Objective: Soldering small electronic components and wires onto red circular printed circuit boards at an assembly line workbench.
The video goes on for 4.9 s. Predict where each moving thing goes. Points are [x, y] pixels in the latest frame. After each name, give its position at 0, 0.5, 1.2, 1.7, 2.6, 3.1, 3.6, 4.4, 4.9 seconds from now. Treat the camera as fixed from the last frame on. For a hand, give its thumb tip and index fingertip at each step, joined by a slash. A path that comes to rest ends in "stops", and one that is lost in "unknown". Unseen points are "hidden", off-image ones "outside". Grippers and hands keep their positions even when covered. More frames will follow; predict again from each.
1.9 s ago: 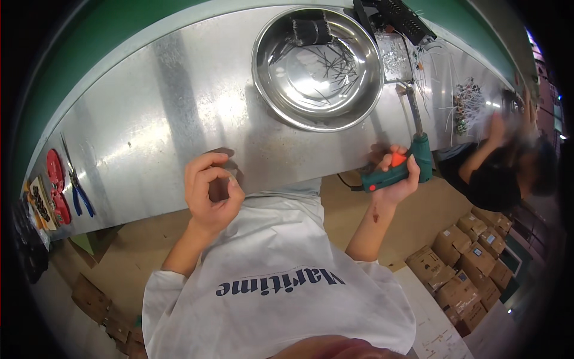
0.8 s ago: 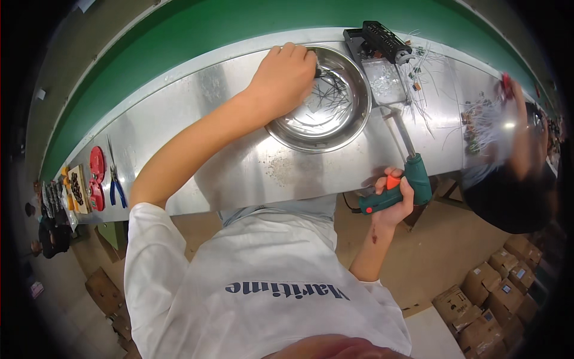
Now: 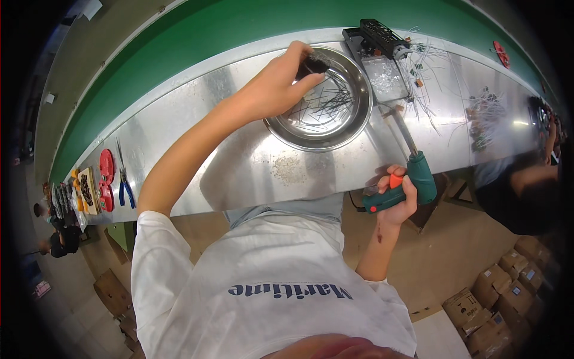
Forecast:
green soldering gun with orange trigger: [419, 176] [418, 176] [407, 172] [405, 168] [418, 177] stops
tied bundle of black wires: [314, 65] [318, 87] [316, 83] [314, 80] [280, 77] [295, 104] [282, 93] [294, 115] [300, 122]
left hand: [320, 82]/[310, 59] [319, 98]/[332, 66] [299, 112]/[326, 80] [292, 112]/[323, 82] [289, 95]/[290, 54] [300, 118]/[305, 75] [289, 105]/[298, 64] [293, 129]/[315, 83] [298, 137]/[321, 98]
right hand: [407, 178]/[396, 171] [406, 178]/[395, 171] [395, 174]/[382, 168] [391, 169]/[384, 161] [406, 179]/[396, 170] stops

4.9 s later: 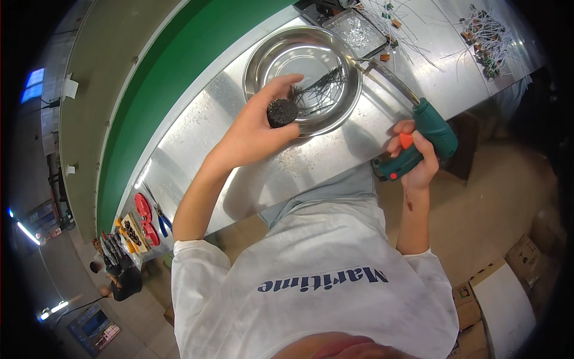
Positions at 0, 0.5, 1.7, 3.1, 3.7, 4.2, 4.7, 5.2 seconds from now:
green soldering gun with orange trigger: [433, 128] hidden hidden [438, 128] [437, 127] [423, 128] stops
tied bundle of black wires: [282, 112] [286, 119] [265, 71] [275, 64] stops
bunch of loose black wires: [323, 85] [323, 85] [323, 85] [317, 124] [305, 114] [302, 105] [300, 97] [298, 89]
left hand: [290, 126]/[299, 79] [297, 132]/[308, 83] [281, 77]/[267, 58] [320, 126]/[319, 104] [300, 85]/[280, 54] [323, 97]/[312, 85] [308, 93]/[306, 87] [291, 94]/[293, 89]

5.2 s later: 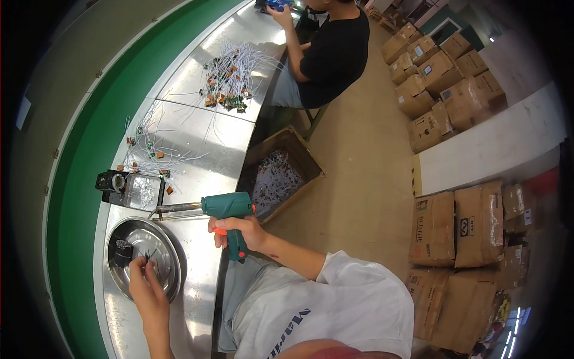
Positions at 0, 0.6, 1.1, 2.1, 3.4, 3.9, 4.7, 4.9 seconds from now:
green soldering gun with orange trigger: [226, 206] [230, 205] [231, 204] [232, 208] [239, 193] [243, 198] [239, 205] [239, 203]
bunch of loose black wires: [148, 258] [153, 261] [159, 271] [152, 263] [149, 270] [154, 277] [161, 269] [160, 264]
left hand: [147, 265]/[146, 260] [161, 272]/[159, 264] [165, 280]/[145, 264] [155, 278]/[153, 272] [143, 274]/[139, 263] [157, 281]/[148, 264] [146, 259]/[144, 263] [161, 267]/[154, 265]
right hand: [220, 222]/[211, 221] [223, 220]/[217, 226] [226, 220]/[217, 224] [227, 222]/[219, 226] [238, 206]/[227, 209] [241, 211]/[229, 212] [237, 221]/[226, 223] unknown

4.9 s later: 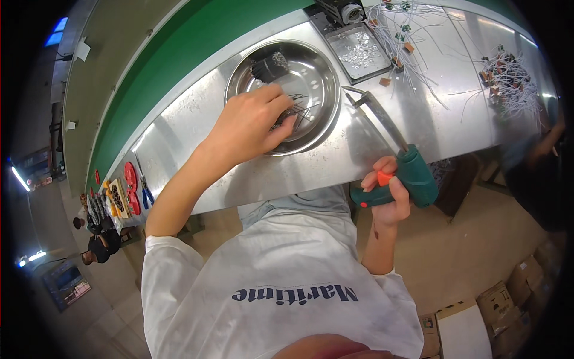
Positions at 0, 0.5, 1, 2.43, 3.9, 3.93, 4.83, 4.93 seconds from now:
green soldering gun with orange trigger: [416, 174] [421, 174] [425, 173] [428, 175] stops
bunch of loose black wires: [292, 113] [299, 103] [295, 109] hidden [267, 119] stops
left hand: [291, 118]/[286, 108] [296, 114]/[292, 100] [290, 113]/[287, 108] [283, 115]/[289, 108] [256, 114]/[260, 105] [256, 114]/[259, 106] [259, 119]/[260, 114] [259, 121]/[259, 115]

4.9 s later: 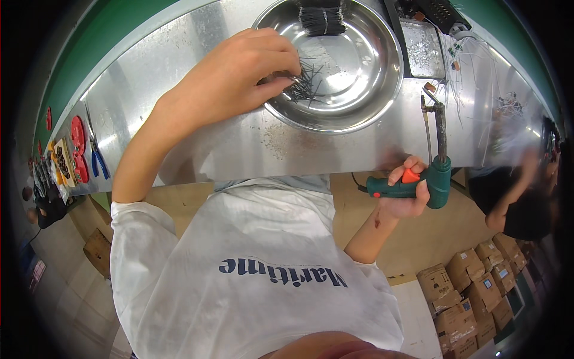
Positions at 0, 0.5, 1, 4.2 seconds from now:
bunch of loose black wires: [302, 83] [300, 82] [305, 79] [298, 70]
left hand: [286, 78]/[289, 71] [305, 87]/[302, 53] [295, 83]/[298, 62] [299, 76]/[313, 59]

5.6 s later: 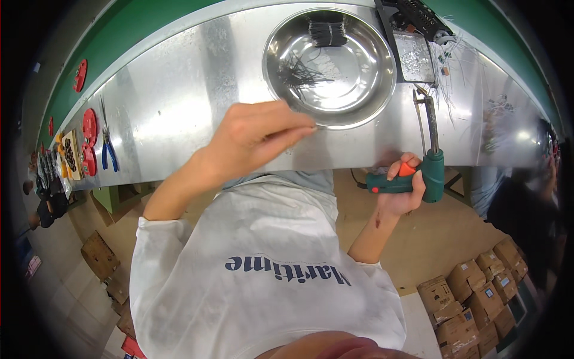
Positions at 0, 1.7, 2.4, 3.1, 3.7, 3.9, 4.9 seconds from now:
green soldering gun with orange trigger: [431, 174] [434, 138] [381, 158] [310, 138] [300, 138] stops
red disc with green circuit board and yellow wires: [81, 74] [91, 56] [205, 154] [230, 142] stops
left hand: [302, 134]/[305, 126] [100, 53]/[89, 66] [244, 139]/[251, 109] [247, 168]/[252, 160] [257, 179]/[260, 170] [255, 174]/[258, 166] [257, 174]/[257, 168]
right hand: [420, 176]/[411, 161] [393, 140]/[413, 122] [332, 176]/[352, 144] [272, 167]/[280, 138] [265, 167]/[272, 138] [266, 164]/[274, 137] [270, 159]/[274, 138]

